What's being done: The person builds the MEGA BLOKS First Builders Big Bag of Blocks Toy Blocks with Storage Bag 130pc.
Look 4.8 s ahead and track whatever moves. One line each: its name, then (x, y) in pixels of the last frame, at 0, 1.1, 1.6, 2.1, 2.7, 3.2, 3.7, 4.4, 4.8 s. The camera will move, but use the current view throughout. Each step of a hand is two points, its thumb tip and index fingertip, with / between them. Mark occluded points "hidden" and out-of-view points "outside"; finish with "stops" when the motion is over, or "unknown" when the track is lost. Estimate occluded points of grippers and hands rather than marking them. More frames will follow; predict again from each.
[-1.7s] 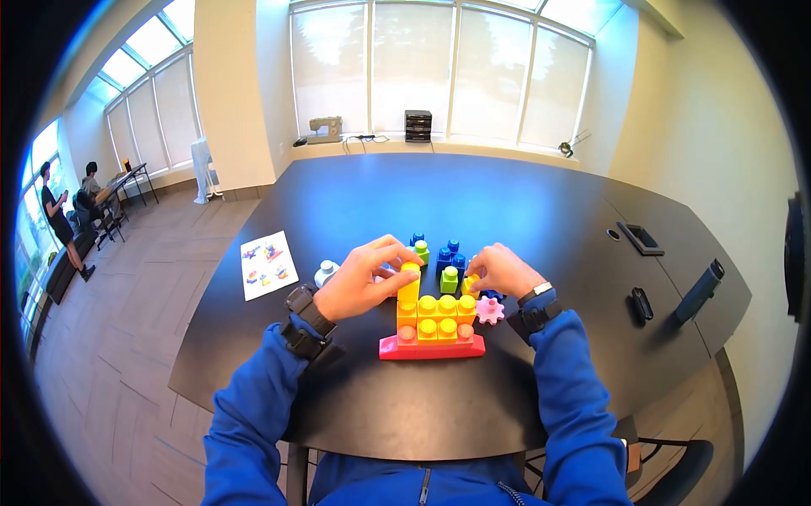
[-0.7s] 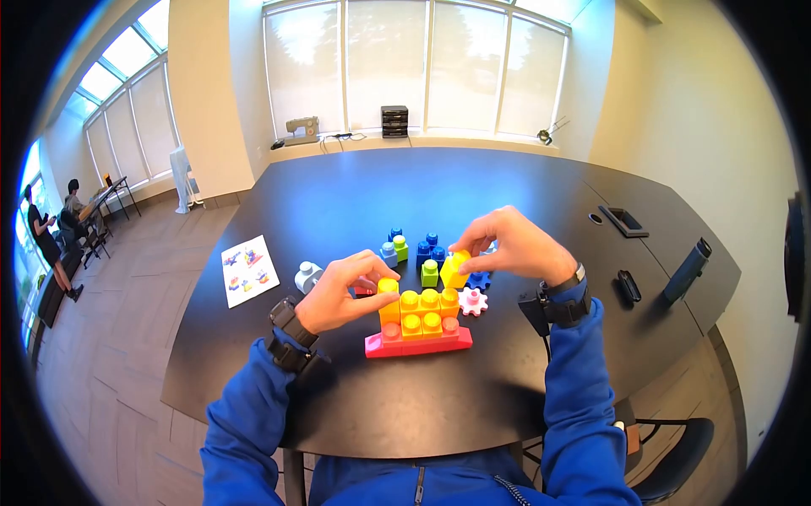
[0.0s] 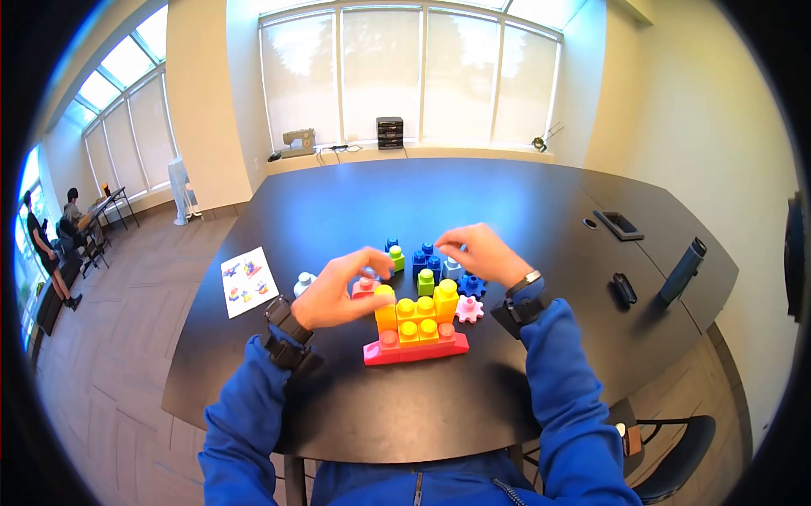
dark blue single-stud block: (419, 263) (408, 264) (407, 298) stops
dark blue single-stud block: (435, 267) (433, 250) (429, 283) (427, 299) stops
left hand: (390, 289)/(393, 264) (403, 258)/(407, 242) (406, 293)/(411, 272) (408, 302)/(408, 264) (393, 322)/(383, 292) (393, 324)/(386, 294) (394, 323)/(387, 293) (367, 256)/(372, 237) (397, 270)/(401, 247)
right hand: (440, 246)/(438, 244) (442, 243)/(440, 230) (434, 275)/(427, 260) (434, 298)/(426, 279) (446, 314)/(455, 290) (447, 316)/(453, 292) (444, 321)/(450, 294) (461, 247)/(458, 244) (439, 284)/(429, 264)

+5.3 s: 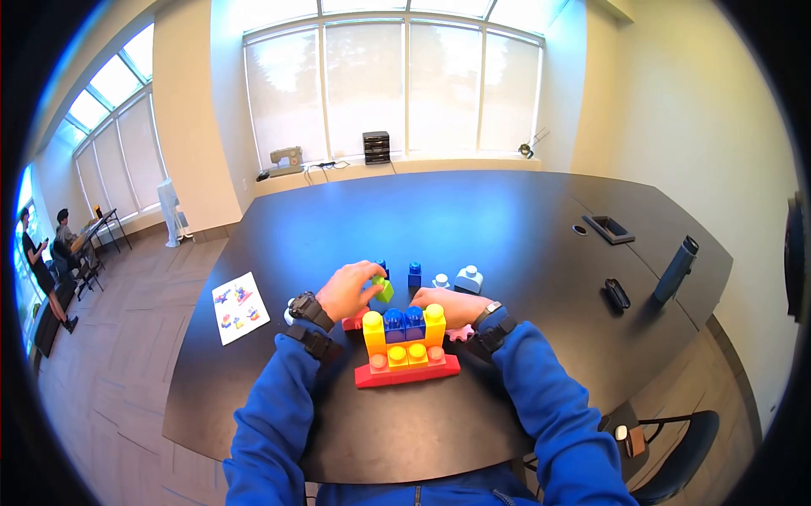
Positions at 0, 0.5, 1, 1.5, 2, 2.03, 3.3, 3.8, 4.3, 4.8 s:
dark blue single-stud block: (381, 266) (381, 266) (381, 266) (381, 266) (381, 266) (381, 266) (378, 260) (392, 309) stops
dark blue single-stud block: (414, 276) (414, 276) (414, 276) (414, 276) (414, 276) (414, 276) (423, 255) (415, 301) stops
lime green single-stud block: (383, 288) (372, 298) (370, 314) stops
lime green single-stud block: (425, 293) (436, 284) (435, 302) stops
left hand: (380, 284)/(383, 273) (372, 286)/(374, 270) (378, 315)/(368, 297) (375, 317)/(366, 299) (375, 269)/(376, 257) (374, 264)/(376, 253) (366, 257)/(367, 237) (387, 303)/(392, 289) (393, 313)/(395, 286) (377, 325)/(373, 295)
right hand: (417, 325)/(415, 319) (435, 294)/(430, 275) (438, 310)/(427, 291) (437, 315)/(428, 296) (423, 276)/(420, 270) (423, 267)/(420, 263) (430, 250)/(435, 241) (420, 291)/(422, 276) (420, 308)/(417, 288) (430, 321)/(425, 295)

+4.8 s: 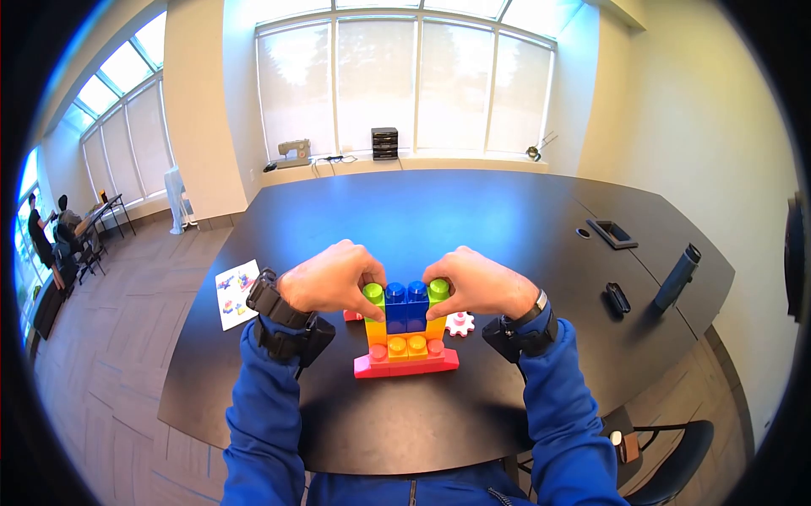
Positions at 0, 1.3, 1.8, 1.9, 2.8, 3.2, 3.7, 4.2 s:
medium blue single-stud block: (363, 283) (363, 283) (370, 282) (373, 282) (350, 242) (365, 256) (374, 272) (396, 280)
pale blue single-stud block: (444, 275) (444, 275) (439, 266) (438, 264) (430, 249) (442, 275) hidden hidden
left hand: (379, 314)/(377, 285) (363, 263)/(357, 250) (369, 291)/(377, 280) (373, 292)/(381, 281) (345, 251)/(358, 230) (370, 263)/(373, 246) (377, 277)/(377, 262) (382, 290)/(394, 269)
right hand: (431, 313)/(428, 287) (446, 244)/(442, 235) (434, 291)/(426, 285) (430, 295)/(424, 288) (427, 259)/(424, 239) (440, 285)/(434, 268) (402, 301)/(388, 279) (403, 291)/(397, 269)

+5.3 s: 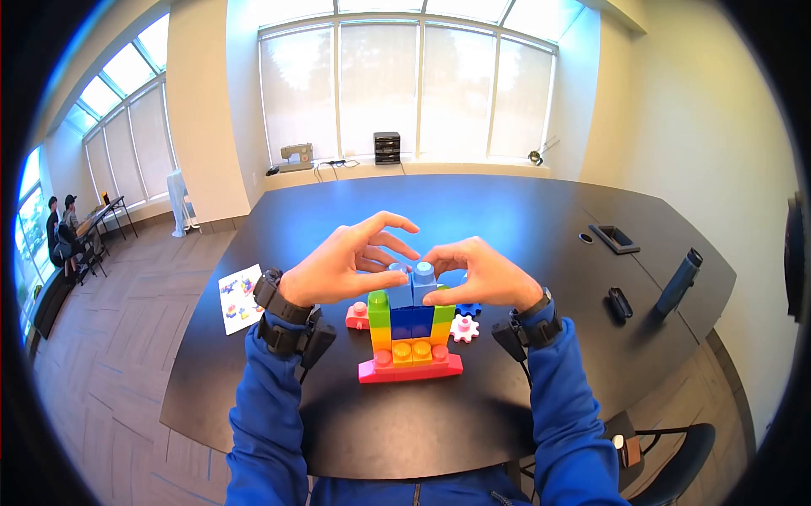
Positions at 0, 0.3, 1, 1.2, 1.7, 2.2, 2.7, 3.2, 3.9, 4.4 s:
pale blue single-stud block: hidden hidden hidden hidden hidden hidden hidden hidden (444, 267) (419, 238)
wide pale blue rounded block: (475, 282) (475, 282) (475, 282) (475, 282) (475, 282) (473, 279) (428, 243) (414, 269) stops
left hand: (406, 277)/(414, 228) (410, 283)/(423, 233) (409, 288)/(418, 252) (414, 300)/(418, 263) (414, 298)/(406, 272) (402, 281)/(401, 259) (389, 272)/(390, 244) (411, 289)/(396, 270) (405, 298)/(403, 272) (410, 291)/(393, 278)
right hand: (427, 300)/(419, 275) (428, 302)/(425, 278) (435, 305)/(427, 280) (438, 265)/(433, 255) (458, 270)/(458, 260) (470, 281)/(474, 262) (443, 239)/(443, 207) (418, 274)/(414, 242) (438, 277)/(437, 261) (417, 251)/(408, 206)

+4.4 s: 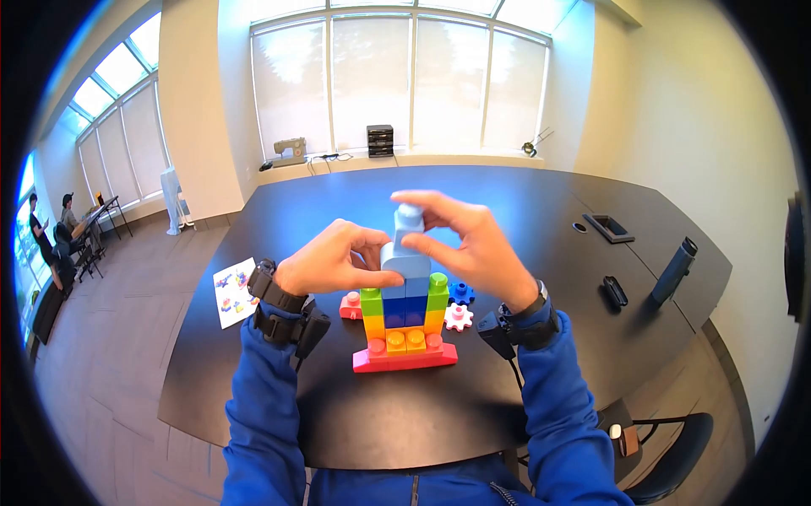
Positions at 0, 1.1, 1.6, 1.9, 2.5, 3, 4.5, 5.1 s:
pale blue block with axle peg: (302, 299) (302, 299) (306, 263) (368, 318) (395, 331) (396, 327) (390, 322) (390, 322)
coral pink block with axle peg: (351, 306) (351, 306) (351, 306) hidden hidden hidden (386, 314) (418, 316)
left hand: (401, 278)/(385, 265) (333, 271)/(326, 255) (304, 274)/(298, 253) (367, 329)/(370, 294) (381, 338)/(373, 324) (385, 331)/(386, 307) (391, 339)/(372, 267) (379, 336)/(379, 296)
right hand: (407, 236)/(397, 192) (421, 273)/(417, 189) (419, 282)/(416, 242) (420, 283)/(421, 246) (418, 274)/(419, 242) (413, 264)/(410, 230) (385, 316)/(375, 299) (424, 299)/(427, 297)

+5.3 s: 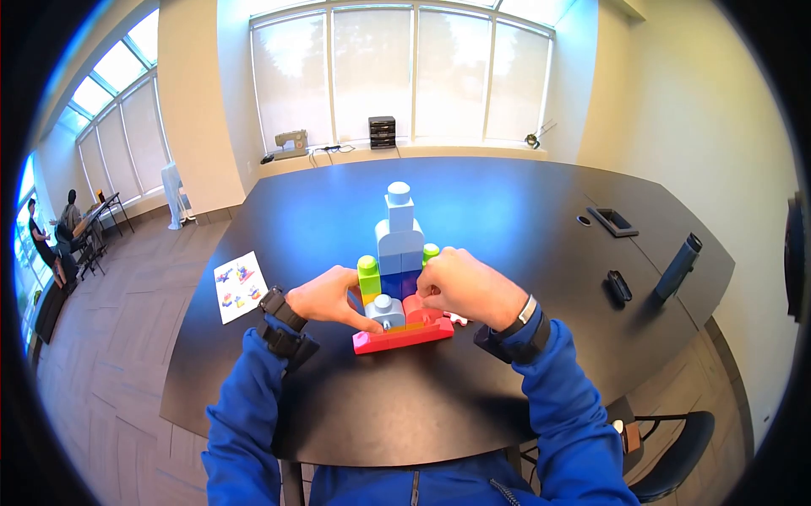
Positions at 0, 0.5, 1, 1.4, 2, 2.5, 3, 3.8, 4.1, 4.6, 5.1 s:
red and yellow block base: (403, 335) (376, 304) (380, 296) (380, 298) (368, 306) (362, 315) (359, 316) (381, 301) stops
yellow single-stud block: (371, 299) (346, 269) stops
dark blue single-stud block: (392, 282) (363, 238) (361, 244) stops
dark blue single-stud block: (409, 280) (374, 233) (376, 241) stops
lime green single-stud block: (369, 276) (345, 248) stops
lime green single-stud block: (431, 252) (393, 236) (390, 227) stops
medium blue single-stud block: (390, 264) (361, 219) (358, 229) stops
medium blue single-stud block: (412, 262) (371, 216) (374, 224) stops
pale blue single-stud block: (399, 205) (364, 183) stops
wide pale blue rounded block: (399, 239) (370, 207) stops
pale blue block with axle peg: (385, 312) (360, 283) (359, 276) stops
coral pink block with axle peg: (419, 309) (394, 277) (392, 268) (393, 268) (386, 266) stops
blue gear: (466, 288) (466, 288) (466, 288) (467, 286) (387, 287) (363, 289) stops
light pink gear: (457, 319) (457, 319) (457, 319) (457, 319) (457, 319) hidden hidden (436, 303) (401, 278) (396, 283) (395, 282)
left hand: (379, 330)/(382, 296) (348, 292)/(349, 261) (362, 304)/(354, 263) (363, 310)/(359, 269) (364, 311)/(364, 268) (365, 311)/(365, 275) stops
right hand: (431, 294)/(432, 292) (472, 275)/(462, 264) (473, 283)/(461, 271) (467, 278)/(471, 268) (397, 293)/(396, 275) (374, 301)/(379, 286) (371, 300)/(379, 287) (445, 302)/(442, 290) (406, 279)/(412, 271) (391, 281)/(399, 274) (392, 281)/(396, 274)

